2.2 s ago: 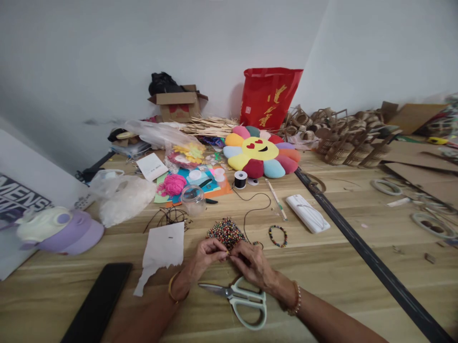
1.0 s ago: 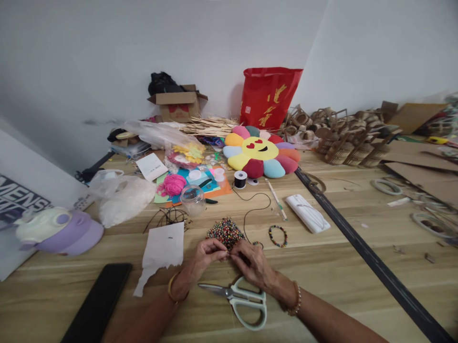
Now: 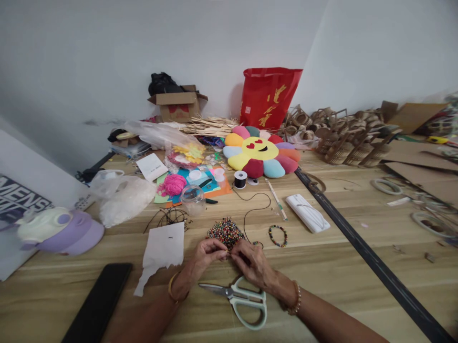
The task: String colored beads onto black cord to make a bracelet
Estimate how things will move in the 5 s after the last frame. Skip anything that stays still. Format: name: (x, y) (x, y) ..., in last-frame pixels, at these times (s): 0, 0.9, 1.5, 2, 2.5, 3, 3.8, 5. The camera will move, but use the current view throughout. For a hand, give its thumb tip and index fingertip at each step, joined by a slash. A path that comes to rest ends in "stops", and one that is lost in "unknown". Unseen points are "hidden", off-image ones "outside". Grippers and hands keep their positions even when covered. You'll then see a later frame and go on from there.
left hand: (229, 255)/(225, 253) (228, 254)/(225, 253) (230, 256)/(226, 254) (230, 257)/(225, 254) (230, 258)/(225, 257) (230, 258)/(224, 259) (230, 257)/(226, 259) (235, 267)/(239, 268)
right hand: (234, 255)/(233, 261) (234, 255)/(233, 261) (234, 256)/(233, 261) (233, 257)/(232, 261) (232, 259)/(232, 260) (231, 261)/(231, 261) (234, 266)/(237, 263) (240, 238)/(240, 235)

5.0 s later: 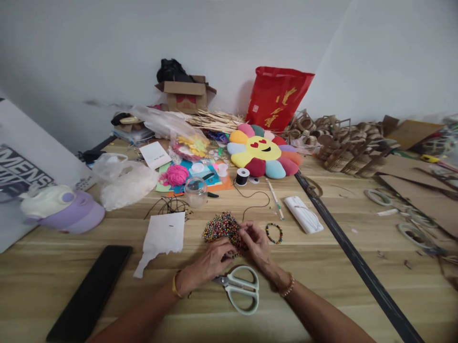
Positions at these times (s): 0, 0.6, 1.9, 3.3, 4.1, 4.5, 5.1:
left hand: (232, 258)/(236, 260) (233, 253)/(237, 260) (229, 250)/(228, 247) stops
right hand: (241, 232)/(240, 230) (244, 227)/(244, 232) (232, 247)/(231, 250) (231, 250)/(230, 255) stops

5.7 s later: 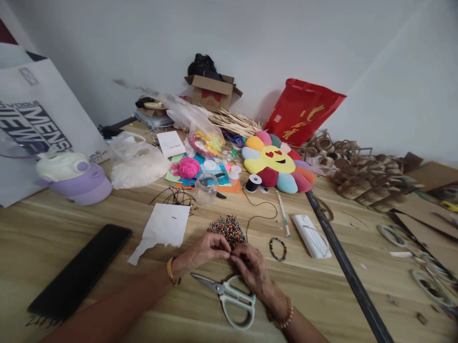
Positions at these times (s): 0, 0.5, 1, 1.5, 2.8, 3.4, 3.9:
left hand: (232, 259)/(228, 254) (232, 259)/(229, 254) (233, 259)/(230, 255) (233, 259)/(226, 255) (233, 252)/(227, 252) (238, 266)/(237, 271) (234, 259)/(233, 266)
right hand: (234, 257)/(233, 259) (234, 258)/(233, 258) (233, 260)/(231, 261) (233, 261)/(232, 260) (237, 255)/(234, 259) (251, 238)/(250, 244) (248, 241)/(244, 243)

